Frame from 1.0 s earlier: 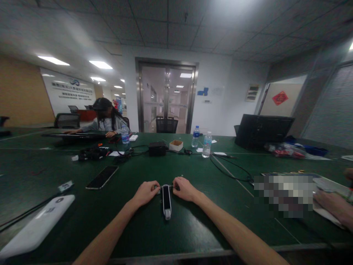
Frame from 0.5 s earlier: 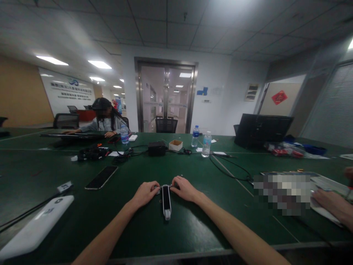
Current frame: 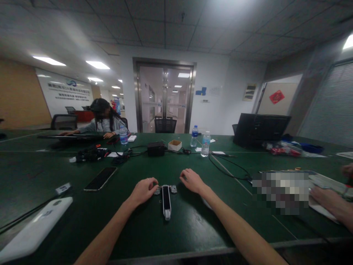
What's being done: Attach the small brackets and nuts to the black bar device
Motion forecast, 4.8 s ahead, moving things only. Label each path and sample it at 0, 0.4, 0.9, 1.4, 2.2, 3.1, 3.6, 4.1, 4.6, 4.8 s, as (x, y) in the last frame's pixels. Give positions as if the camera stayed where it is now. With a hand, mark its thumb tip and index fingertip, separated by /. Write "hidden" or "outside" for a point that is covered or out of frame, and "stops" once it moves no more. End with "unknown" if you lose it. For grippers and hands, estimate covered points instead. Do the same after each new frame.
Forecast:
left hand: (158, 186)/(158, 185) (160, 203)/(159, 201) (159, 202)/(158, 202) (158, 197)/(159, 196) (159, 188)/(159, 190) (159, 186)/(160, 188) stops
right hand: (181, 178)/(181, 178) (187, 181)/(187, 181) (186, 182)/(186, 183) (182, 185)/(183, 185) (172, 186)/(173, 187) stops

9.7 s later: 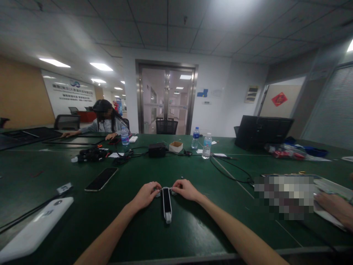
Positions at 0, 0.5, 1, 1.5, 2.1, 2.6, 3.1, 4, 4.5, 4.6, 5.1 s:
right hand: (172, 189)/(173, 190) (172, 189)/(173, 190) (173, 190)/(173, 191) (173, 189)/(172, 190) (173, 189)/(173, 190) (172, 190)/(172, 190) (180, 181)/(178, 176) (173, 189)/(173, 187) (172, 190)/(172, 190) (172, 190)/(172, 190) (172, 187)/(173, 188)

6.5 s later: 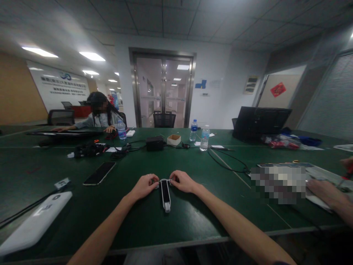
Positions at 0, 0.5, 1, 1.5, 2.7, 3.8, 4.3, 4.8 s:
right hand: (171, 182)/(171, 180) (172, 183)/(171, 182) (172, 182)/(171, 181) (182, 175)/(181, 174) (164, 183)/(163, 183) (173, 180)/(172, 181) stops

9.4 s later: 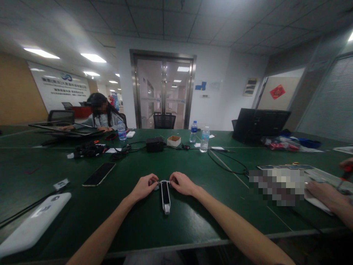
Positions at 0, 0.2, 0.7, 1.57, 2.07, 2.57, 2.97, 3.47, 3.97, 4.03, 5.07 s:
black and silver bar device with brackets: (165, 197) (165, 197) (165, 197) (169, 180) (196, 162) (197, 159) stops
right hand: (171, 182)/(171, 182) (172, 181)/(171, 183) (172, 181)/(171, 182) (172, 184)/(167, 175) (196, 163)/(193, 159) (198, 160)/(197, 157) stops

